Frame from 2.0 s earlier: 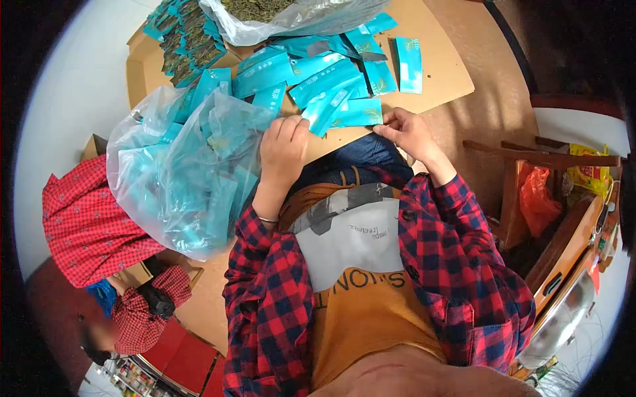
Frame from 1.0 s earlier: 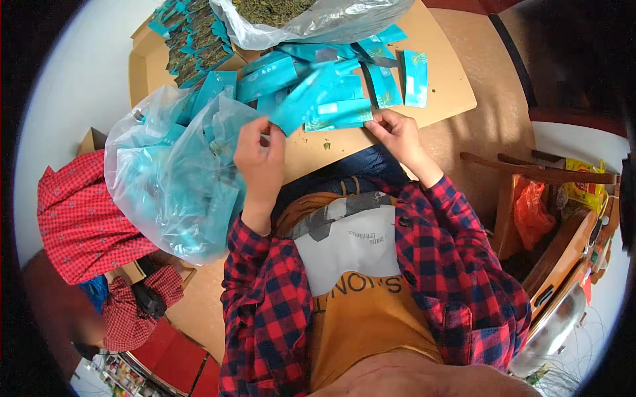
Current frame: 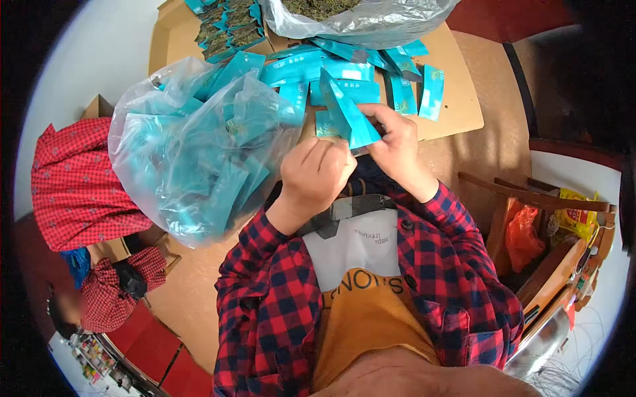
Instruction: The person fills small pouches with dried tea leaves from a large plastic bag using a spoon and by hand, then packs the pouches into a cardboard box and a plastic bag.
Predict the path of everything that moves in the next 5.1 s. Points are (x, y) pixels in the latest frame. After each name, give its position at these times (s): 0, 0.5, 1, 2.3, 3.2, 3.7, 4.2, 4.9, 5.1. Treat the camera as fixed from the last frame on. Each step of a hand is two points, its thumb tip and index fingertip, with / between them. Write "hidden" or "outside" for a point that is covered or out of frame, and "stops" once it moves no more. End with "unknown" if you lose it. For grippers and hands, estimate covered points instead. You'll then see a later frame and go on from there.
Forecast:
teal foil tea pouch: (348, 114) (360, 159) (358, 150) (213, 122) outside outside outside outside outside
translucent plastic spoon: hidden hidden (388, 171) (409, 47) outside outside outside outside outside
left hand: (346, 150)/(348, 149) (328, 166)/(339, 128) (342, 168)/(339, 127) (263, 155)/(211, 95) outside (352, 1)/outside (351, 0)/outside outside outside
right hand: (359, 130)/(356, 111) (358, 151)/(352, 143) (365, 136)/(360, 131) (442, 46)/(431, 43) outside outside outside outside outside

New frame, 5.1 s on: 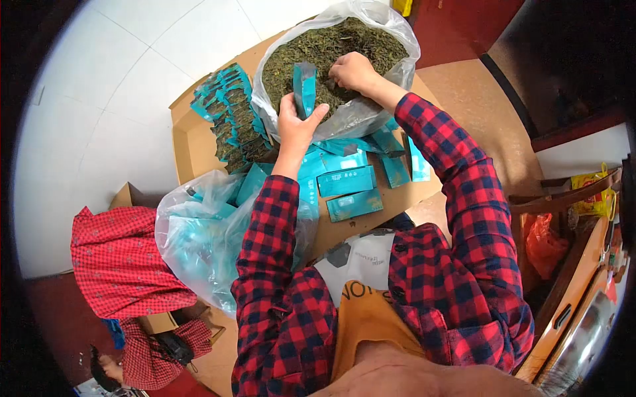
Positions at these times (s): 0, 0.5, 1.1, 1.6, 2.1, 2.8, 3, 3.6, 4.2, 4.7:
translucent plastic spoon: (329, 64) (334, 65) (310, 66) hidden hidden hidden hidden hidden (348, 49) (313, 69)
right hand: (330, 70)/(333, 74) (345, 52)/(346, 58) (324, 62)/(322, 58) (337, 72)/(341, 72) (326, 72)/(326, 78) (324, 74)/(325, 81) (324, 72)/(324, 82) (323, 72)/(323, 77) (356, 38)/(355, 46) (326, 74)/(319, 67)

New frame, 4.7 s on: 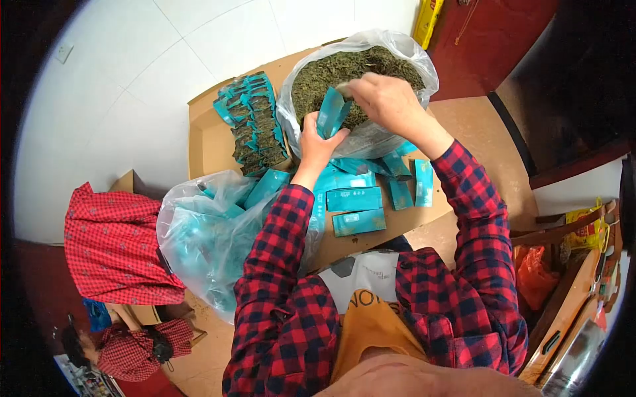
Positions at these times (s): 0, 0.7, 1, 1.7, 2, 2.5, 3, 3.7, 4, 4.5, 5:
teal foil tea pouch: (332, 112) (326, 112) (336, 118) (347, 154) (332, 174) (311, 200) (303, 215) (322, 234) (325, 233) (325, 230) (332, 223)
translucent plastic spoon: (345, 88) (376, 94) (376, 100) (375, 143) (348, 183) (314, 212) (306, 218) (326, 233) (334, 238) (319, 240) (320, 232)
left hand: (347, 132)/(324, 117) (347, 132)/(325, 109) (352, 132)/(330, 110) (366, 164)/(345, 136) (352, 179)/(323, 155) (332, 193)/(298, 180) (320, 200)/(288, 191) (335, 245)/(331, 212) (338, 247)/(333, 213) (339, 244)/(332, 208) (339, 238)/(329, 204)
right hand: (356, 94)/(351, 87) (399, 111)/(396, 99) (397, 115)/(395, 104) (389, 161)/(387, 150) (368, 200)/(367, 184) (339, 237)/(330, 225) (340, 237)/(324, 231) (356, 250)/(355, 242) (359, 250)/(347, 244) (353, 243)/(336, 241) (351, 236)/(329, 231)

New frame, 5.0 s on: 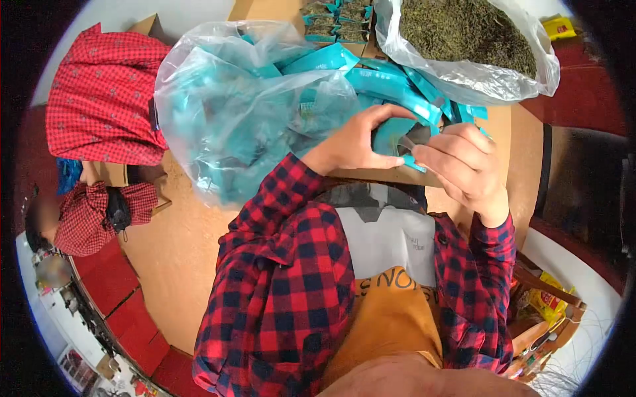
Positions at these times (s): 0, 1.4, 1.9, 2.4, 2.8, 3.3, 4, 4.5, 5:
teal foil tea pouch: (399, 139) (391, 111) (387, 55) (429, 36) (461, 26) (446, 32) (435, 37) (433, 39) (423, 126)
translucent plastic spoon: (406, 144) (520, 81) (494, 44) (477, 24) (513, 30) (512, 36) (505, 33) (538, 108) hidden
left hand: (398, 160)/(408, 116) (399, 140)/(394, 89) (406, 84)/(384, 35) (445, 65)/(426, 20) (471, 52)/(456, 17) (466, 58)/(454, 18) (451, 63)/(436, 24) (450, 74)/(444, 36) (425, 162)/(445, 126)
right hand: (437, 169)/(426, 150) (543, 106)/(546, 99) (475, 16)/(479, 23) (501, 24)/(494, 27) (535, 35)/(528, 37) (528, 36)/(526, 34) (531, 37)/(523, 37) (573, 99)/(564, 91) (473, 148)/(478, 132)

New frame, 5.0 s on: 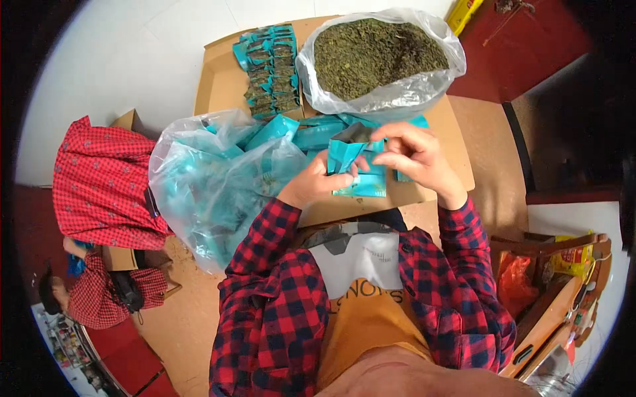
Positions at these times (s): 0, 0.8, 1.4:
teal foil tea pouch: (345, 156) (340, 186) (211, 110)
left hand: (353, 182)/(365, 148) (341, 199)/(332, 171) (198, 116)/(189, 112)
right hand: (380, 154)/(379, 140) (362, 195)/(363, 185) (376, 169)/(368, 160)

